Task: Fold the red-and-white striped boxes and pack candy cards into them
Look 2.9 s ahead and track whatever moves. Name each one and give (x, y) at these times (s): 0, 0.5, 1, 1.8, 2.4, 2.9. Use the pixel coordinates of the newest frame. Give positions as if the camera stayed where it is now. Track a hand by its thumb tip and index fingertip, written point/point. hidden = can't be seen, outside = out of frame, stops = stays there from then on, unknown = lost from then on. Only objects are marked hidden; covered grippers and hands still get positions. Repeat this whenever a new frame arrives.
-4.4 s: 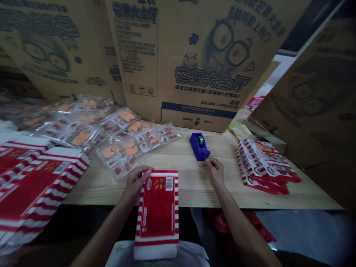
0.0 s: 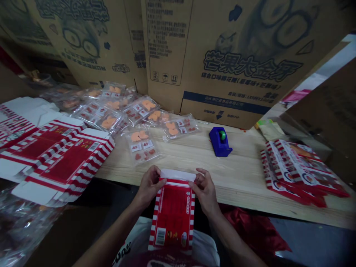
red-and-white striped box: (174, 211) (171, 214) (173, 211) (175, 204) (173, 199) (179, 217)
left hand: (167, 178)/(161, 176) (166, 179)/(165, 182) (169, 181)/(171, 179) (173, 177)/(168, 178) (176, 174)/(172, 178) (184, 178)/(178, 183)
right hand: (189, 181)/(192, 175) (185, 182)/(184, 181) (187, 182)/(187, 184) (227, 142)/(226, 145) (230, 154)/(228, 159) (184, 184)/(193, 180)

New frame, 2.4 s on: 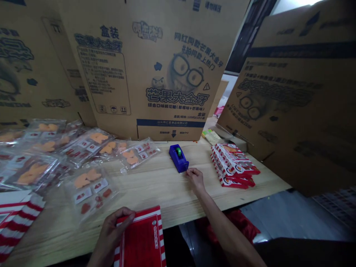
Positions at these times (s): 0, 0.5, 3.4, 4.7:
red-and-white striped box: (140, 243) (145, 266) (234, 160) (234, 160)
red-and-white striped box: (11, 219) (11, 219) (44, 225) (131, 247)
left hand: (138, 209)/(135, 216) (145, 212)/(140, 220) (83, 236)/(55, 187) (123, 221)/(123, 204)
right hand: (188, 166)/(188, 172) (148, 218)/(157, 208) (184, 170)/(180, 158) (155, 228)/(148, 220)

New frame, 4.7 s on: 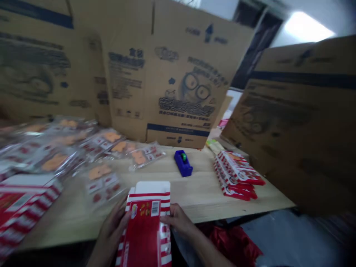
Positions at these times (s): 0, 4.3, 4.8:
red-and-white striped box: (146, 228) hidden (151, 245)
right hand: (162, 221)/(154, 216) (235, 116)/(230, 117) (163, 199)/(163, 199)

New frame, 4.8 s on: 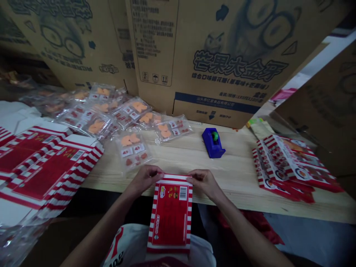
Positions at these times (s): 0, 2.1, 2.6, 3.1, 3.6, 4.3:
red-and-white striped box: (171, 215) (177, 198) (183, 188) (189, 177) (176, 217) (165, 202)
right hand: (186, 178)/(185, 177) (220, 146)/(222, 148) (226, 146)/(225, 150) (231, 152)/(230, 160) (179, 186)/(186, 183) (188, 181)/(174, 173)

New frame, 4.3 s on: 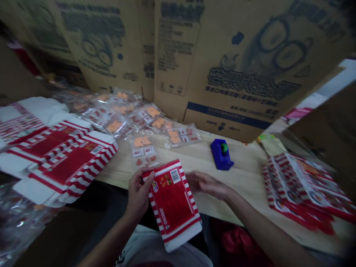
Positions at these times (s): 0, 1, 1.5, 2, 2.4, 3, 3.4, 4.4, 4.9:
red-and-white striped box: (172, 203) (169, 197) (155, 174) (160, 180) (166, 182) (175, 207) (175, 216) (173, 220) (175, 204)
candy card in clear wrapper: (144, 151) (143, 148) (204, 179) (194, 183) (193, 183) hidden hidden hidden hidden
left hand: (156, 174)/(154, 171) (166, 218)/(174, 178) (155, 190)/(160, 161) (161, 200)/(169, 168) (167, 200)/(174, 170) (169, 186)/(168, 169) (173, 186)/(169, 188) (171, 183)/(169, 183) (173, 185)/(172, 186)
right hand: (196, 186)/(182, 177) (154, 133)/(152, 134) (207, 157)/(201, 149) (192, 170)/(186, 168) (198, 181)/(195, 173) (193, 188)/(199, 181) (192, 191)/(194, 196) (186, 185)/(188, 188) unknown

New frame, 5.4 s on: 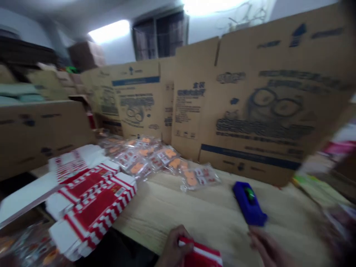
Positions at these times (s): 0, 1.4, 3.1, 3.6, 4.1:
red-and-white striped box: (200, 256) outside outside outside outside
red-and-white striped box: (97, 209) (97, 209) (97, 209) (97, 209) (136, 187)
left hand: (194, 240)/(190, 240) (204, 244)/(201, 248) unknown

